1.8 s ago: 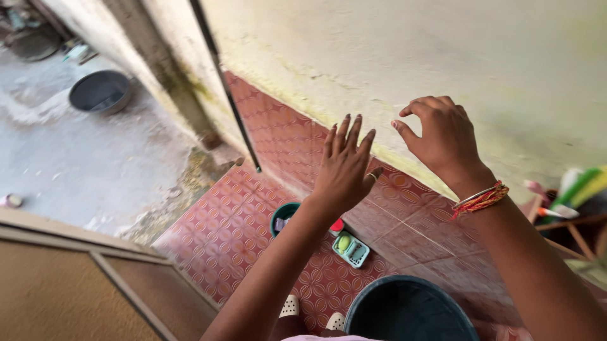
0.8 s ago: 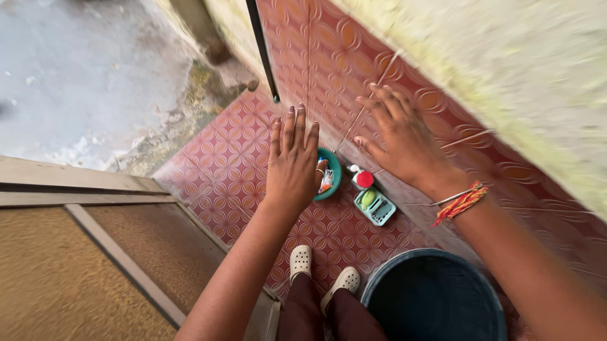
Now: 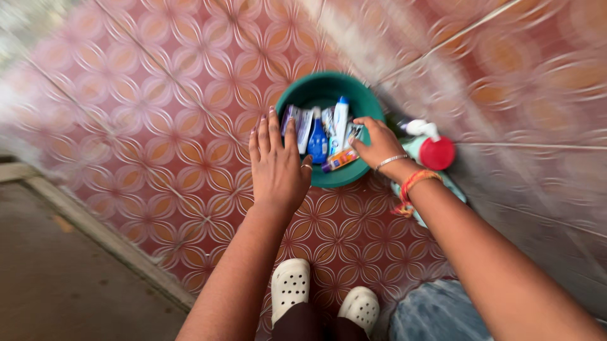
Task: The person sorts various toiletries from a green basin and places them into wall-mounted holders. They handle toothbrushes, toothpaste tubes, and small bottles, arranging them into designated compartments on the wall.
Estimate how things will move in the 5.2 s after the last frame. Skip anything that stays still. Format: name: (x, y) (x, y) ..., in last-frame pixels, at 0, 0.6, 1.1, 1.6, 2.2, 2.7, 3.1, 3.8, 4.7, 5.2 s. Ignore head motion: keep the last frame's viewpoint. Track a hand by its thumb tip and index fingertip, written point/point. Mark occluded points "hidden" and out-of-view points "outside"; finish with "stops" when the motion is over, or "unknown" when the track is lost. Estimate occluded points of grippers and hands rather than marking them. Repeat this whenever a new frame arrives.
white tube with blue cap: (339, 123) (344, 121) (284, 146) (285, 151) (300, 151) (339, 140) (519, 180) hidden hidden hidden
bunch of foil sachets: (354, 134) (354, 134) (329, 125) (350, 134) (347, 131) (416, 134) outside hidden hidden hidden
left hand: (309, 159)/(287, 118) (310, 176)/(302, 148) (292, 134)/(295, 136) (294, 140)/(299, 144) (310, 145)/(304, 144) (337, 174)/(357, 121) (495, 240)/(587, 140) unknown
right hand: (351, 142)/(356, 120) (341, 133)/(342, 128) (330, 134)/(334, 132) (347, 144)/(355, 145) (356, 137)/(358, 133) (434, 147)/(416, 117) outside unknown

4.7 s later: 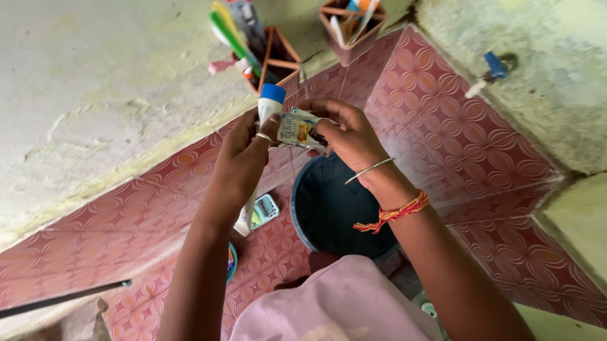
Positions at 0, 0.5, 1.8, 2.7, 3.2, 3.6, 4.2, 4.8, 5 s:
white tube with blue cap: (266, 118) (337, 63) outside outside outside outside outside stops
bunch of foil sachets: (301, 131) (366, 67) outside outside outside outside outside outside outside
left hand: (275, 122)/(279, 117) (339, 89)/(333, 83) (292, 8)/(313, 17) (292, 28)/(325, 28) (300, 47)/(314, 40) (305, 31)/(327, 33) (310, 32)/(325, 30) (316, 33)/(326, 30) (317, 33)/(335, 31)
right hand: (315, 127)/(299, 109) (370, 69)/(362, 71) outside outside outside outside outside outside outside

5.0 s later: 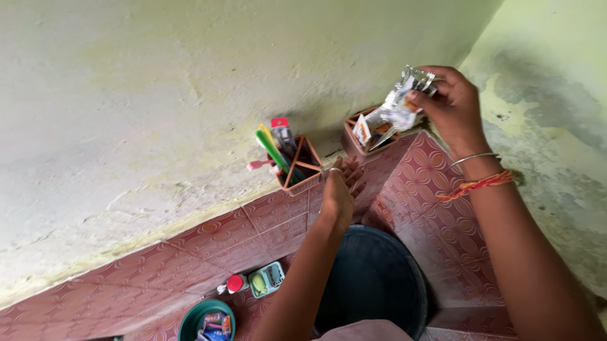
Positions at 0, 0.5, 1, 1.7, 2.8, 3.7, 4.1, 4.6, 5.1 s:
bunch of foil sachets: (408, 97) (326, 141) (317, 145) (324, 150) hidden hidden hidden hidden hidden
left hand: (338, 161)/(354, 158) (300, 179)/(321, 175) (293, 182)/(316, 177) (295, 179)/(311, 169) (295, 187)/(316, 175) (279, 208)/(260, 194) (269, 218)/(228, 184) (227, 243)/(196, 207) (163, 280)/(114, 252)
right hand: (411, 97)/(417, 75) (323, 136)/(332, 127) (313, 141)/(327, 136) (318, 154)/(324, 137) (321, 155)/(324, 150) (301, 177)/(302, 168) (272, 208)/(268, 186) (219, 241)/(203, 209) (154, 265)/(127, 240)

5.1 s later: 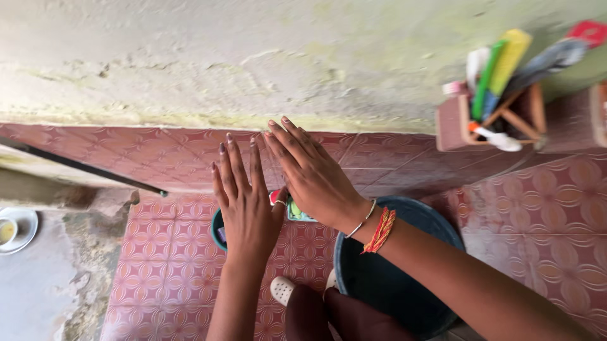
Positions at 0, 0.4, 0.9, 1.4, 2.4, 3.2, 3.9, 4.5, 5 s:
small orange bottle with purple cap: hidden hidden hidden hidden (248, 248) (228, 254) (233, 255) (229, 260) (221, 263)
small clear-orange bottle with purple cap: hidden hidden hidden hidden (241, 230) (243, 230) (235, 253) (232, 257) (225, 260)
left hand: (288, 188)/(250, 142) (234, 201)/(197, 164) (235, 221)/(213, 191) (249, 240)/(237, 217) (253, 260)/(237, 247) (232, 247)/(228, 250) (240, 250)/(237, 248) (236, 253)/(234, 253) (229, 255)/(226, 255)
right hand: (287, 169)/(270, 132) (228, 178)/(211, 143) (228, 204)/(217, 178) (244, 227)/(231, 211) (256, 243)/(247, 238) (246, 240)/(243, 237) (247, 240)/(246, 236) (257, 245)/(252, 238) (242, 243)/(242, 236)

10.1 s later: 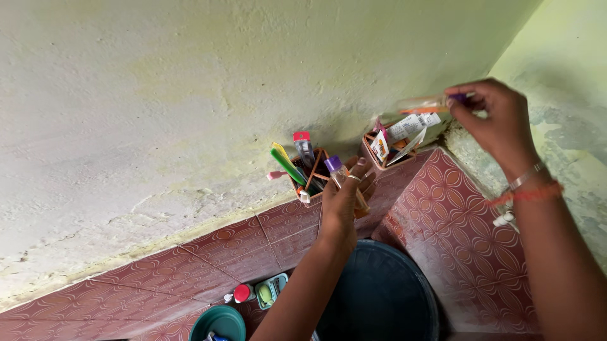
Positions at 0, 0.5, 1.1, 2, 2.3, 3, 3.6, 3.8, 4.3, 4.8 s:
small orange bottle with purple cap: (343, 182) (344, 186) (345, 186) (362, 192) (368, 143) (343, 161) (341, 169) (343, 172) (342, 184) (340, 200)
small clear-orange bottle with purple cap: (432, 103) (405, 133) (404, 146) (437, 175) (437, 175) (437, 175) (437, 175) (437, 175) (437, 175) hidden
left hand: (359, 169)/(355, 162) (355, 181)/(356, 166) (356, 179)/(357, 166) (391, 200)/(369, 182) (373, 217)/(331, 190) (355, 215)/(322, 195) (355, 217)/(319, 188) (351, 222)/(315, 193) (310, 234)/(278, 201) (208, 291)/(164, 265)
right hand: (446, 108)/(446, 95) (406, 124)/(404, 117) (410, 148)/(409, 140) (365, 186)/(355, 174) (377, 135)/(372, 122) (344, 159)/(344, 148) (341, 170)/(340, 160) (344, 174)/(341, 158) (328, 184)/(331, 162) (218, 259)/(203, 231)

